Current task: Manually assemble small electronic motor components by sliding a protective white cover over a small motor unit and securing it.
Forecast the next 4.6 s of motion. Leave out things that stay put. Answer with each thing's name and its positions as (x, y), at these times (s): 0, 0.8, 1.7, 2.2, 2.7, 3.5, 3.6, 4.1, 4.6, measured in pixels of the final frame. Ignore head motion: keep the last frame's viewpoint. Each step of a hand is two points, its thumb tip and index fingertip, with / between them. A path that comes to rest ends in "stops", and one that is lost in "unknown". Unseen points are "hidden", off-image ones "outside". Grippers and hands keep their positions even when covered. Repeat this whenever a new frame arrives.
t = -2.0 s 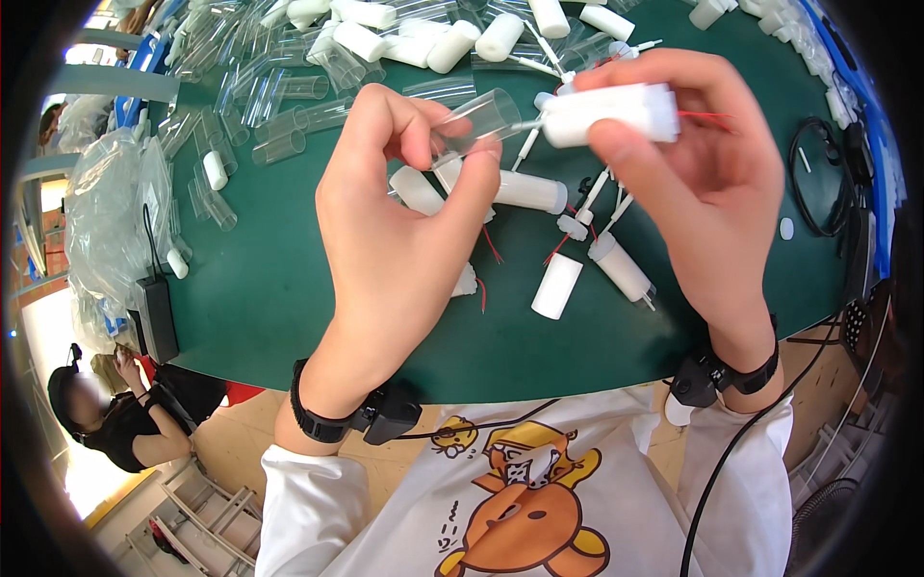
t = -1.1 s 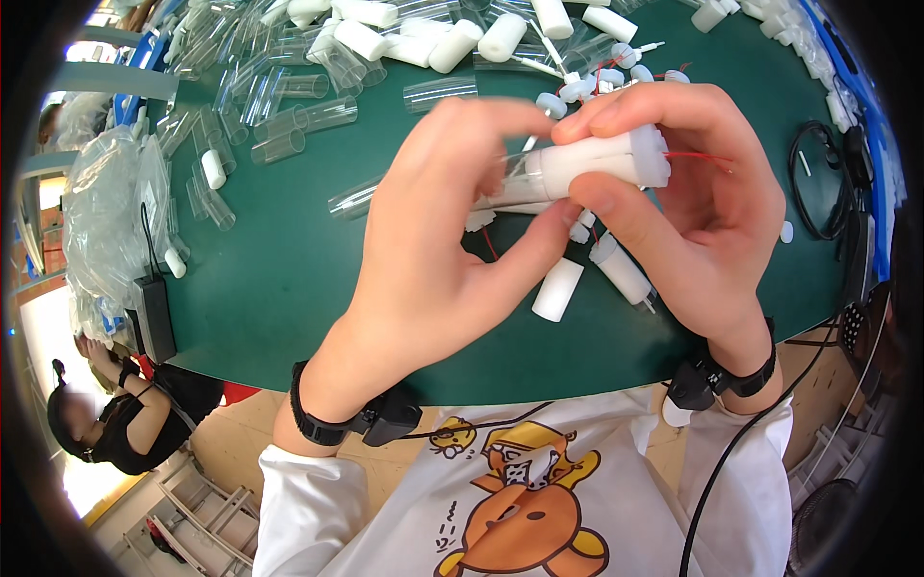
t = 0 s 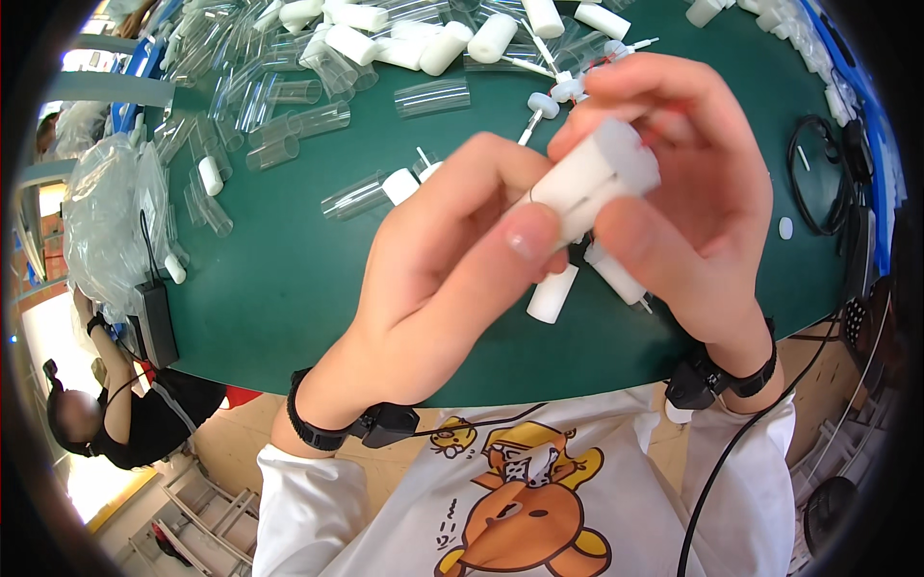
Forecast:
white foam cylinder with red-wired cap: (585, 182) (547, 225) (516, 242) (475, 224) (461, 235) (545, 181) stops
clear plastic tube: (531, 219) (521, 298) (506, 275) (470, 253) (461, 249) (550, 181) stops
left hand: (540, 217)/(551, 174) (497, 191)/(579, 282) (488, 158)/(564, 214) (453, 142)/(506, 203) (436, 154)/(476, 209) (381, 197)/(443, 39) (372, 189)/(438, 45) (388, 175)/(478, 75) (393, 182)/(477, 108)
right hand: (594, 227)/(601, 101) (597, 208)/(598, 155) (555, 323)/(552, 164) (708, 111)/(576, 102) (661, 95)/(572, 108) (590, 193)/(587, 176) (617, 271)/(624, 254) unknown

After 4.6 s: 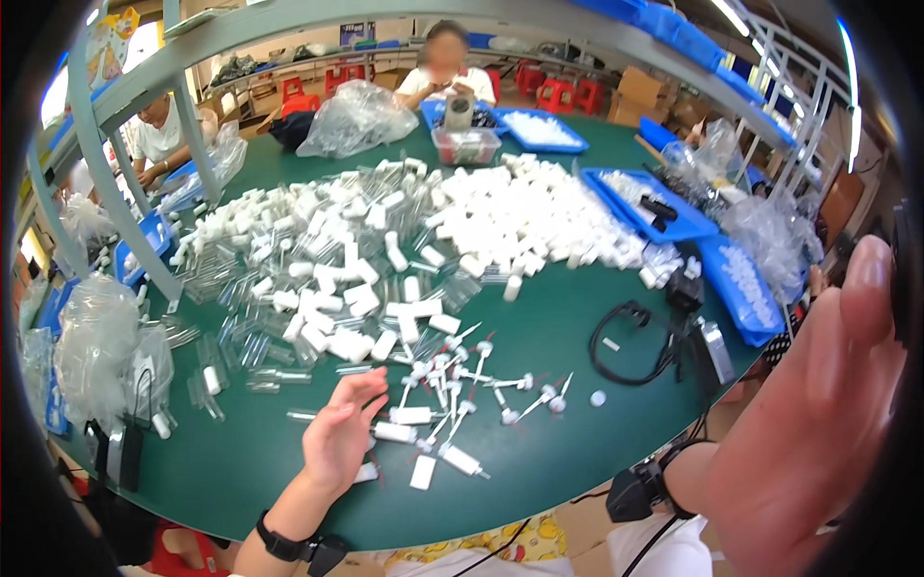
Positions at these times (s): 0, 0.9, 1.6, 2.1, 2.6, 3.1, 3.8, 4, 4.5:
white foam cylinder: (513, 288) (513, 288) (513, 288) (513, 288) (518, 299) (390, 391) (378, 398) (384, 401) (383, 404)
capped stem with red wires: (482, 353) (482, 353) (493, 338) (516, 307) (529, 306) (413, 427) (427, 388) (425, 387) (421, 395)
left hand: (344, 407)/(377, 382) (349, 405)/(378, 391) (351, 395)/(385, 387) (346, 392)/(381, 388) (318, 382)/(359, 381) (388, 415)/(399, 389) (386, 416)/(382, 402) (394, 419)/(388, 401) (387, 424)/(391, 400)
right hand: (729, 526)/(842, 399) (497, 391)/(482, 380) (487, 341)/(504, 330) (503, 310)/(510, 294) (514, 305)/(517, 290) (420, 453)/(394, 428) (439, 397)/(408, 387) (443, 389)/(410, 383) (439, 398)/(410, 389)

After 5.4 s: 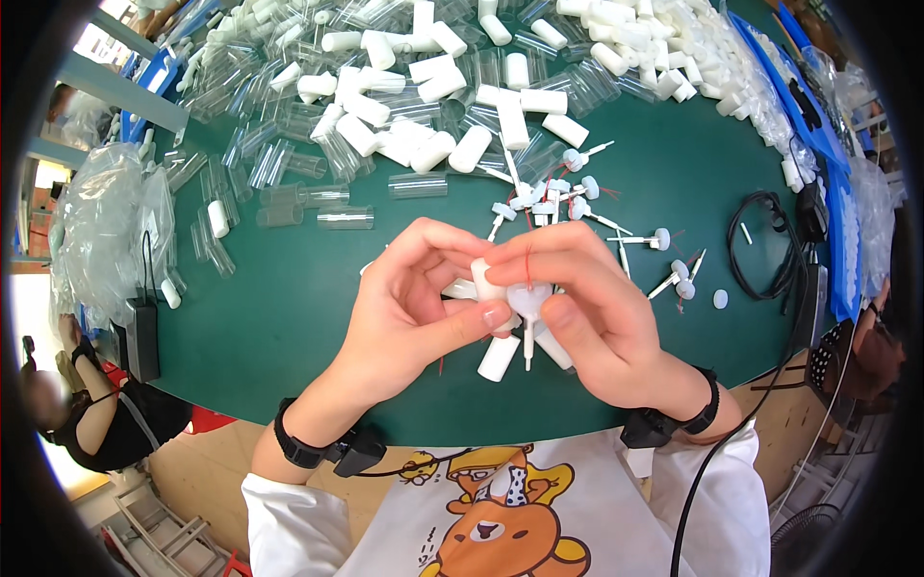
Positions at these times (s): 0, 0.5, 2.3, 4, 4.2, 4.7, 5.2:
white foam cylinder: (491, 288) (516, 327) (539, 259) (554, 267) (556, 275) (557, 285) (556, 304)
capped stem with red wires: (528, 307) (528, 316) (582, 257) (593, 266) (596, 274) (595, 284) (593, 300)
clear plastic tube: (417, 185) (417, 185) (417, 185) (465, 252) (460, 232) (470, 292) (471, 302)
left hand: (497, 312)/(492, 243) (505, 337)/(513, 292) (451, 253)/(466, 222) (458, 252)/(470, 219) (454, 254)/(470, 204) (485, 312)/(463, 269) (487, 325)/(456, 282)
right hand: (545, 304)/(498, 278) (528, 316)/(499, 282) (535, 294)/(550, 242) (541, 293)/(537, 246) (539, 301)/(538, 248) (534, 308)/(539, 266) (534, 323)/(539, 289)

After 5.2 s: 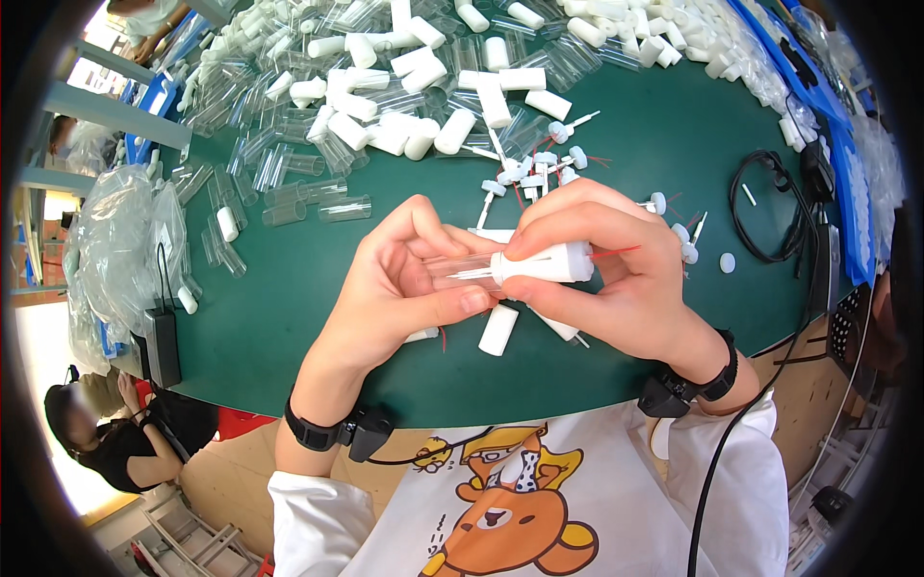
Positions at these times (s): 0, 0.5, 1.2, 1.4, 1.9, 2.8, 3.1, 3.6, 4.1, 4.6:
white foam cylinder: (536, 265) (525, 277) (500, 295) (497, 303) (490, 303) (466, 291) (467, 298) (466, 294) (456, 288) (453, 289)
capped stem with red wires: (577, 261) (563, 271) (514, 263) (510, 265) (501, 268) (469, 259) (472, 259) (469, 256) (456, 256) (455, 258)
clear plastic tube: (462, 276) (462, 288) (476, 345) (474, 351) (478, 345) (464, 326) (466, 325) (463, 318) (458, 321) (455, 324)
left hand: (477, 296)/(443, 256) (485, 312)/(448, 270) (480, 300)/(532, 299) (471, 279)/(537, 280) (471, 280)/(530, 299) (469, 288)/(499, 289) (438, 258)/(507, 273) (448, 269)/(512, 265) (449, 282)/(488, 276) (446, 273)/(480, 293)
right hand: (521, 289)/(520, 253) (513, 313)/(503, 269) (517, 289)/(477, 247) (526, 277)/(481, 246) (514, 301)/(501, 243) (503, 299)/(479, 251) (511, 289)/(481, 240) (499, 331)/(485, 244) (492, 342)/(478, 242) (493, 339)/(475, 248)

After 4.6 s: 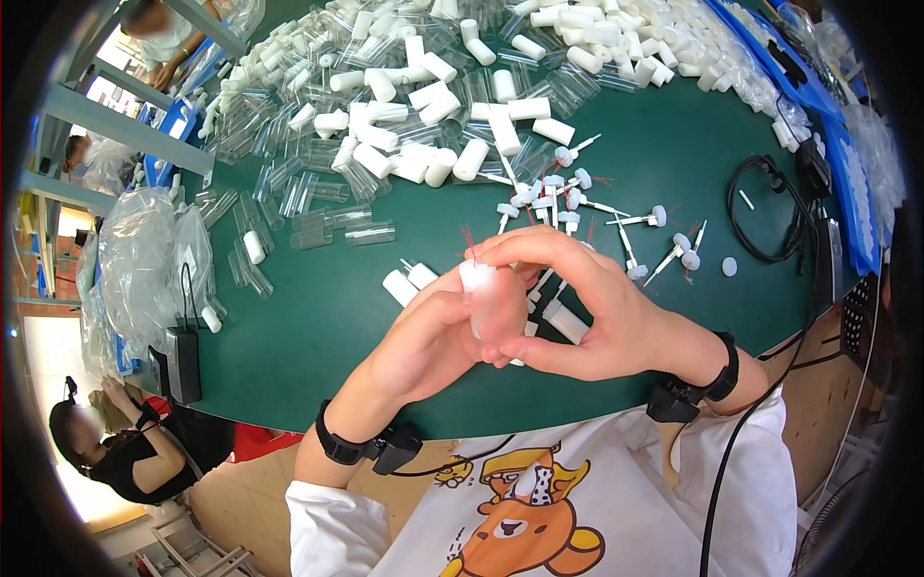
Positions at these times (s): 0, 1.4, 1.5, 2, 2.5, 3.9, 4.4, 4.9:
white foam cylinder: (478, 293) (479, 313) (478, 313) (488, 303) (582, 219) (600, 297) stops
capped stem with red wires: (476, 271) (478, 291) (477, 292) (476, 273) (570, 185) (585, 271) stops
clear plastic tube: (481, 323) (481, 323) (480, 323) (491, 312) (585, 227) (602, 301) stops
left hand: (470, 282)/(500, 300) (469, 270)/(495, 295) (466, 272)/(492, 297) (449, 339)/(520, 268) (396, 267)/(490, 209) (361, 216)/(431, 201) (359, 217)/(424, 203) (344, 215)/(402, 204)

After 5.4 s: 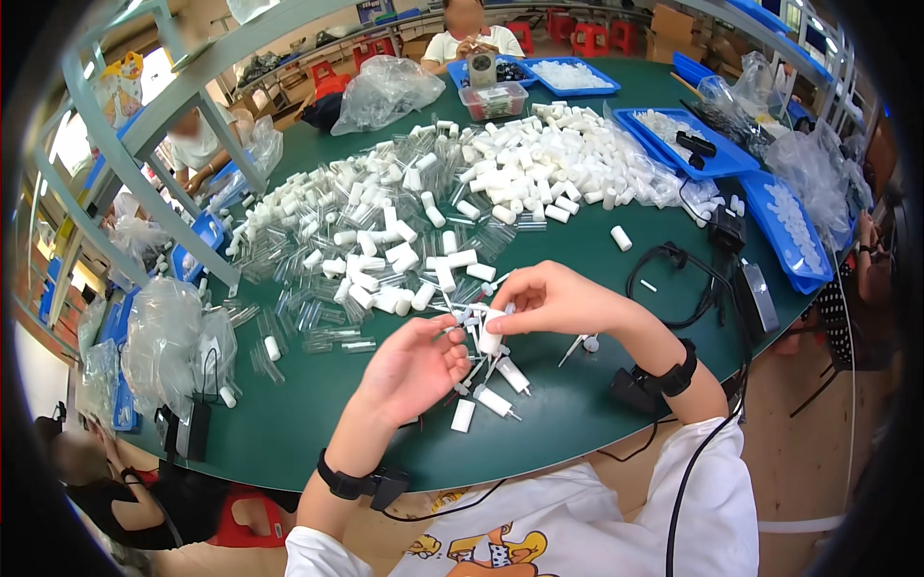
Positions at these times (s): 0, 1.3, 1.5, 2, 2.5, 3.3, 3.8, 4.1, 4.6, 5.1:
white foam cylinder: (491, 332) (510, 329) (501, 322) (496, 317) (499, 321) (503, 326) (508, 328) (514, 331) (527, 338) (512, 341)
capped stem with red wires: hidden (527, 304) (528, 300) (538, 296) (531, 317) (526, 314) (526, 314) (524, 322) (520, 323) (507, 321)
left hand: (435, 321)/(452, 322) (497, 323)/(512, 318) (489, 316)/(503, 300) (484, 316)/(493, 297) (490, 318)/(498, 306) (495, 321)/(501, 309) (506, 326)/(508, 309) (507, 329)/(508, 311) (517, 335)/(525, 323) (509, 338)/(500, 316)
right hand: (499, 332)/(498, 323) (541, 269)/(505, 302) (540, 281)/(507, 297) (542, 278)/(535, 292) (526, 301)/(516, 319) (533, 296)/(504, 302) (524, 307)/(512, 296) (520, 320)/(511, 309) stops

